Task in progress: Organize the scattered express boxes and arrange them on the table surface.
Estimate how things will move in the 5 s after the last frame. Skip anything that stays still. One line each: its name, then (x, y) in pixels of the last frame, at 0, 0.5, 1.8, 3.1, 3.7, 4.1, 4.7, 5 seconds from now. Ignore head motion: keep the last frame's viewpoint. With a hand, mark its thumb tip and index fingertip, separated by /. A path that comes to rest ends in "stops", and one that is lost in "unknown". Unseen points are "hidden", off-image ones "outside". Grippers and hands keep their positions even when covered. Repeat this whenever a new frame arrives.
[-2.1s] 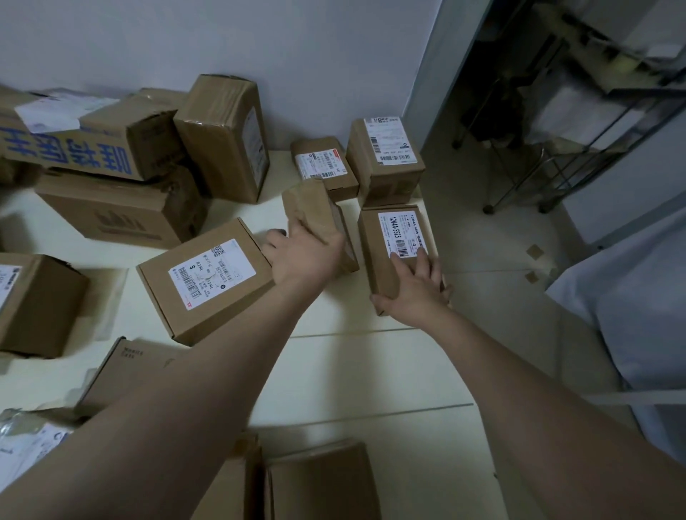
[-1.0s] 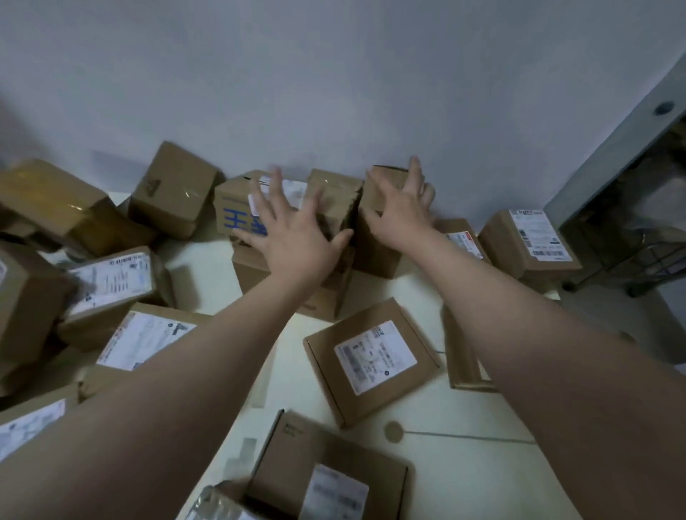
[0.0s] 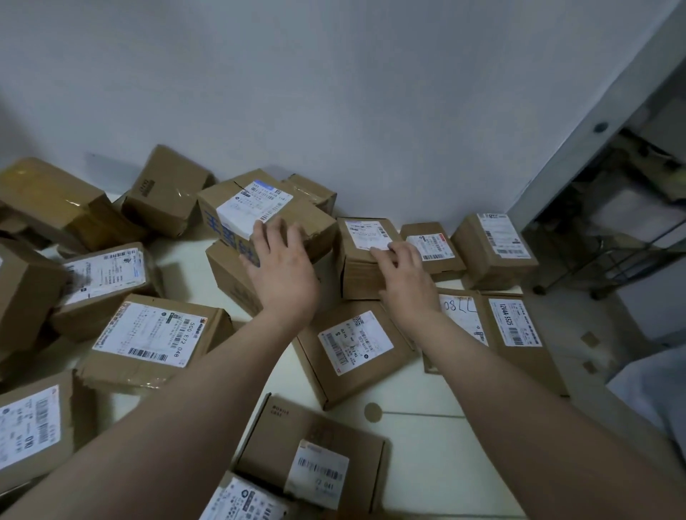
box with large blue characters: (266, 218) (268, 218) (233, 211) (310, 267) (329, 276) (319, 284) (295, 322) (295, 322)
oblong brown box with white label: (367, 253) (373, 241) (385, 242) stops
flat mailer box with S label: (354, 346) (354, 346) (354, 346) (389, 347) (405, 350) (399, 347) stops
small box with yellow-cornered label: (312, 193) (312, 193) (306, 222) stops
long box with dark printed stripe: (238, 277) (238, 277) (238, 277) (238, 277) (238, 277) (253, 271) (218, 285) (217, 297)
left hand: (298, 268)/(297, 229) (290, 269)/(289, 234) (274, 243)/(247, 222) (304, 327)/(322, 301) (329, 313)/(327, 273) (283, 309)/(267, 288) (251, 313)/(235, 303) (315, 357)/(303, 332)
right hand: (387, 286)/(377, 246) (358, 255)/(359, 232) (329, 250)/(321, 238) (349, 353)/(390, 307) (377, 337)/(379, 304) (301, 321)/(343, 288) (272, 357)/(309, 331) (387, 358)/(413, 339)

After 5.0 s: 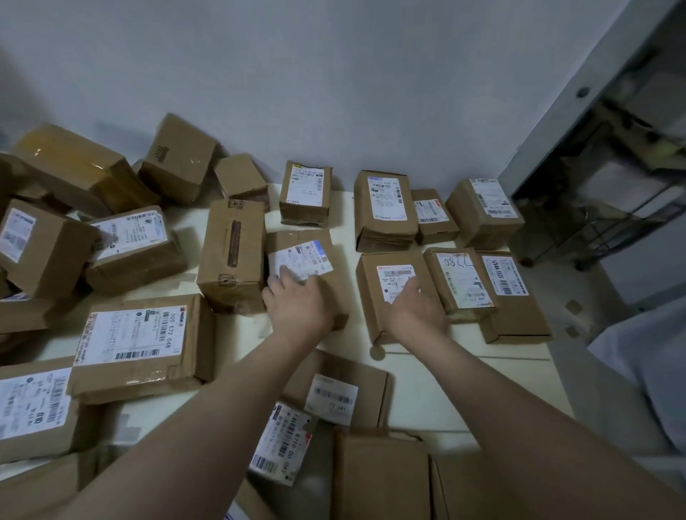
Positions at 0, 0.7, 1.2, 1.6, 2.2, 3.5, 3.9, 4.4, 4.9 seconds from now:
box with large blue characters: (307, 276) (332, 271) (329, 278) stops
flat mailer box with S label: (399, 294) (398, 279) stops
brown box with bold 8 on label: (382, 477) (382, 477) (382, 477) (382, 477) (433, 464) (456, 396) (461, 380) (490, 369) (490, 369)
small box with red-print tape and blue-marked label: (472, 485) (472, 485) (472, 485) (460, 438) (502, 433) (518, 394) (527, 380) (556, 378) (559, 378)
small box with large label marked 1: (281, 442) (281, 442) (281, 442) (281, 442) (281, 442) (281, 442) (281, 442) (281, 442) (246, 448)
left hand: (328, 302)/(315, 282) (326, 316)/(338, 293) (414, 375)/(395, 373) (413, 403)/(374, 387) (448, 477)/(444, 448) (475, 461)/(474, 402) (484, 436)/(479, 384) (473, 411)/(455, 360) (280, 450)/(260, 373)
right hand: (392, 302)/(414, 286) (421, 309)/(428, 319) (444, 466)/(439, 395) (467, 477)/(482, 407) (547, 446)/(527, 470) (521, 432)/(537, 390) (574, 415)/(564, 398) (580, 399)/(597, 380) (349, 446)/(366, 379)

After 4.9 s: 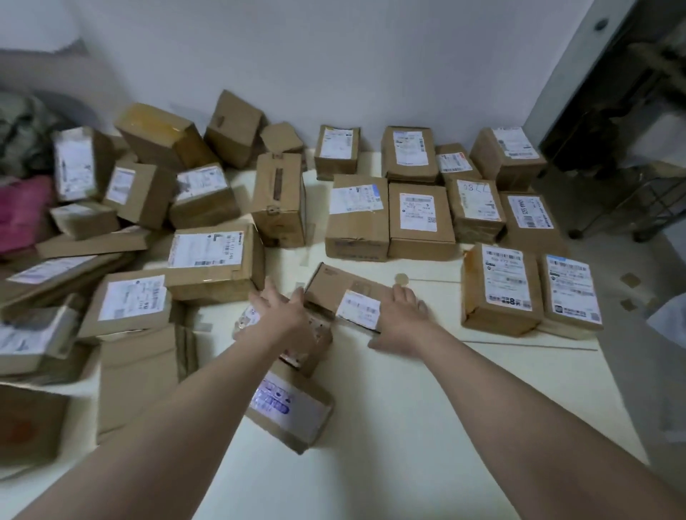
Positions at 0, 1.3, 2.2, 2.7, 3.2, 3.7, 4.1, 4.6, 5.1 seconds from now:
small box with yellow-cornered label: (338, 150) (338, 150) (343, 147) (350, 148) (355, 149) (361, 153) stops
long box with dark printed stripe: (279, 197) (274, 188) (270, 184) stops
thin mailer box with small barcode label: (354, 300) (438, 297) stops
small box with large label marked 1: (287, 332) (376, 280) stops
small box with red and white tape: (282, 139) (282, 139) (294, 142) (305, 151) (299, 150) (282, 157) (294, 149) (312, 149) (320, 145)
taped box with blue-patch label: (235, 129) (235, 129) (235, 129) (235, 129) (235, 129) (235, 129) (235, 129) (235, 129) (253, 129)
left hand: (314, 335)/(297, 280) (270, 201)/(256, 189) (304, 150)/(303, 146) (308, 161)/(298, 139) (299, 154)/(286, 137) (279, 146)/(279, 167) (279, 160)/(281, 160) (286, 144)/(289, 136) (273, 157)/(245, 114)
right hand: (370, 340)/(386, 294) (297, 201)/(293, 192) (322, 161)/(324, 158) (329, 161)/(344, 147) (311, 134)/(331, 143) (306, 119)/(300, 137) (302, 124)/(301, 125) (321, 140)/(323, 141) (269, 121)/(272, 130)

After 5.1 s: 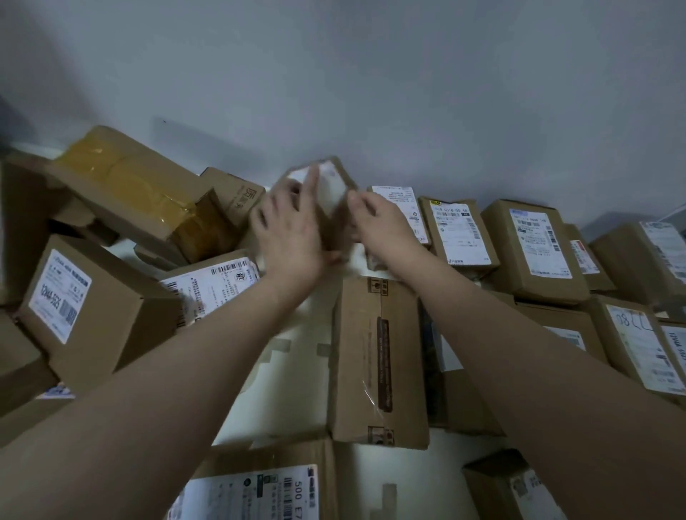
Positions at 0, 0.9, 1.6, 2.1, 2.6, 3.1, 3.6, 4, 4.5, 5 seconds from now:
long box with dark printed stripe: (379, 359) (380, 360) (390, 333) (390, 324) stops
taped box with blue-patch label: (316, 198) (351, 214) stops
wide box with 500 E72 label: (257, 485) (257, 485) (257, 485) (259, 517) outside outside (461, 499) stops
taped box with wide shipping label: (212, 287) (212, 287) (212, 287) (212, 287) (212, 287) (212, 287) (228, 304) (230, 331) (273, 378) (273, 378)
flat box with 12448-5525 label: (99, 311) (99, 311) (99, 311) (99, 311) (99, 311) (99, 311) (64, 326) outside outside outside
box with yellow tape: (141, 195) (141, 195) (141, 195) (141, 195) (141, 195) (141, 195) (141, 195) (141, 195) (136, 192) (115, 186)
small flat box with skewed label: (234, 196) (234, 196) (234, 196) (234, 196) (234, 196) (234, 196) hidden hidden hidden (202, 210)
left hand: (344, 247)/(306, 173) (347, 303)/(319, 300) (382, 396)/(372, 338) (271, 506)/(203, 455) outside/(309, 457) outside/(298, 423) (106, 353)/(47, 289) (152, 331)/(150, 334) (151, 243)/(103, 179) (143, 218)/(63, 156)
right hand: (350, 192)/(343, 199) (398, 294)/(428, 287) (388, 428)/(389, 366) outside/(313, 445) outside outside/(437, 517) (214, 328)/(230, 276) (194, 376)/(245, 293) (207, 288)/(264, 252) (210, 247)/(194, 224)

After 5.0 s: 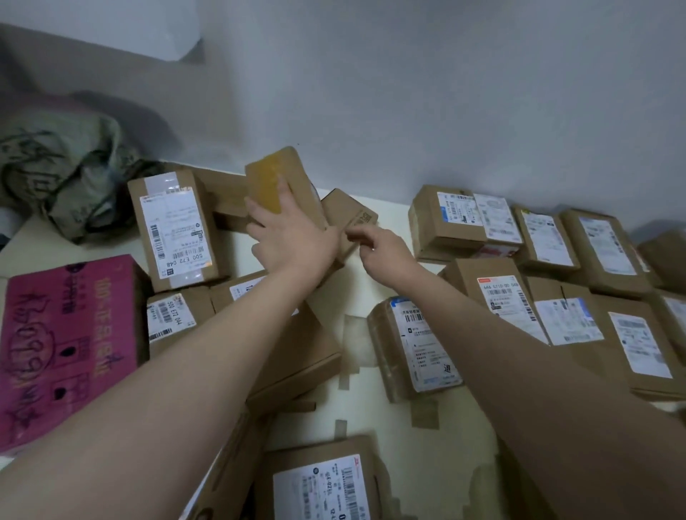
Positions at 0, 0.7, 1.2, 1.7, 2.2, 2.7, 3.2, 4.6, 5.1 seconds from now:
taped box with wide shipping label: (418, 346) (418, 346) (418, 346) (418, 346) (418, 346) (418, 341) (437, 314) stops
flat box with 12448-5525 label: (281, 338) (281, 338) (281, 338) (281, 338) (281, 338) (228, 369) (220, 382) (294, 338) (306, 331)
box with yellow tape: (287, 198) (283, 207) (256, 204) (316, 225) (336, 218) stops
small flat box with skewed label: (349, 218) (316, 216) (303, 209) (384, 215) (392, 231) (394, 237) stops
slim flat box with small label: (236, 380) (236, 380) (236, 380) (236, 380) (236, 380) (236, 380) (283, 388) (360, 341) (368, 337)
left hand: (333, 224)/(277, 177) (303, 236)/(256, 186) (270, 218)/(223, 177) (309, 237)/(270, 207) (335, 248)/(323, 215) (262, 308)/(237, 276) (245, 363)/(203, 337) (263, 351)/(256, 311) (282, 364)/(277, 319)
right hand: (367, 247)/(347, 229) (315, 220)/(309, 232) (309, 231)/(311, 233) (360, 241)/(384, 222) (383, 259)/(388, 244) (398, 344)/(402, 295) (319, 369)/(331, 368) (393, 403)/(405, 379) (398, 409)/(391, 377)

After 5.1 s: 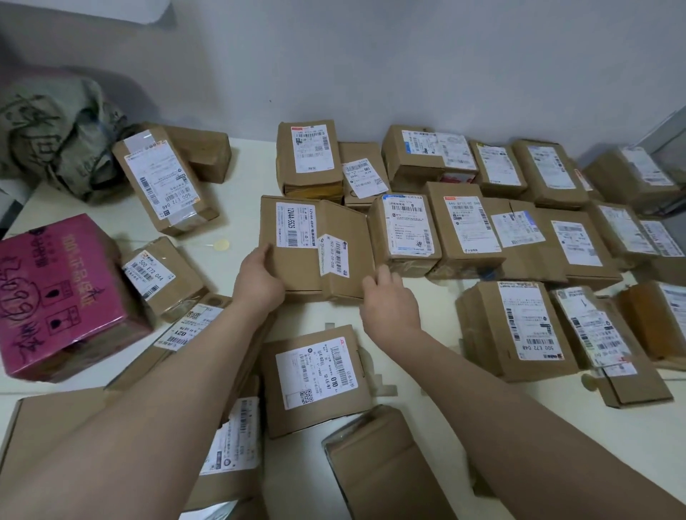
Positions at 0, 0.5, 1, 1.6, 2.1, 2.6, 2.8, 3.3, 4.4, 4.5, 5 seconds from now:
flat box with 12448-5525 label: (292, 244) (287, 244) (276, 253) stops
square box with 010 label: (315, 378) (315, 378) (315, 378) (319, 374) (321, 366) (353, 354) (378, 331) (394, 329) (402, 343) stops
brown box with taped-over label: (386, 466) (386, 466) (386, 466) (404, 472) (409, 375) (436, 372) (463, 324) (472, 330) stops
box with purple-print white tape: hidden hidden hidden (573, 519) (573, 519) (573, 519) (573, 519) (573, 519) (556, 505) (563, 491) (570, 489)
left hand: (275, 277)/(267, 245) (290, 305)/(297, 267) (288, 314)/(281, 280) (340, 429)/(320, 332) (353, 451)/(317, 355) (356, 417)/(335, 342) (364, 374)/(360, 331) (398, 368)/(374, 322) (491, 451)/(481, 425) (497, 457)/(482, 423) (373, 416)/(369, 368)
right hand: (374, 303)/(367, 280) (339, 310)/(326, 268) (330, 307)/(337, 287) (352, 455)/(372, 366) (455, 367)/(469, 329) (416, 421)/(405, 351) (458, 366)/(443, 311) (496, 388)/(496, 373) outside/(568, 436) (570, 509)/(584, 429) (440, 454)/(437, 411)

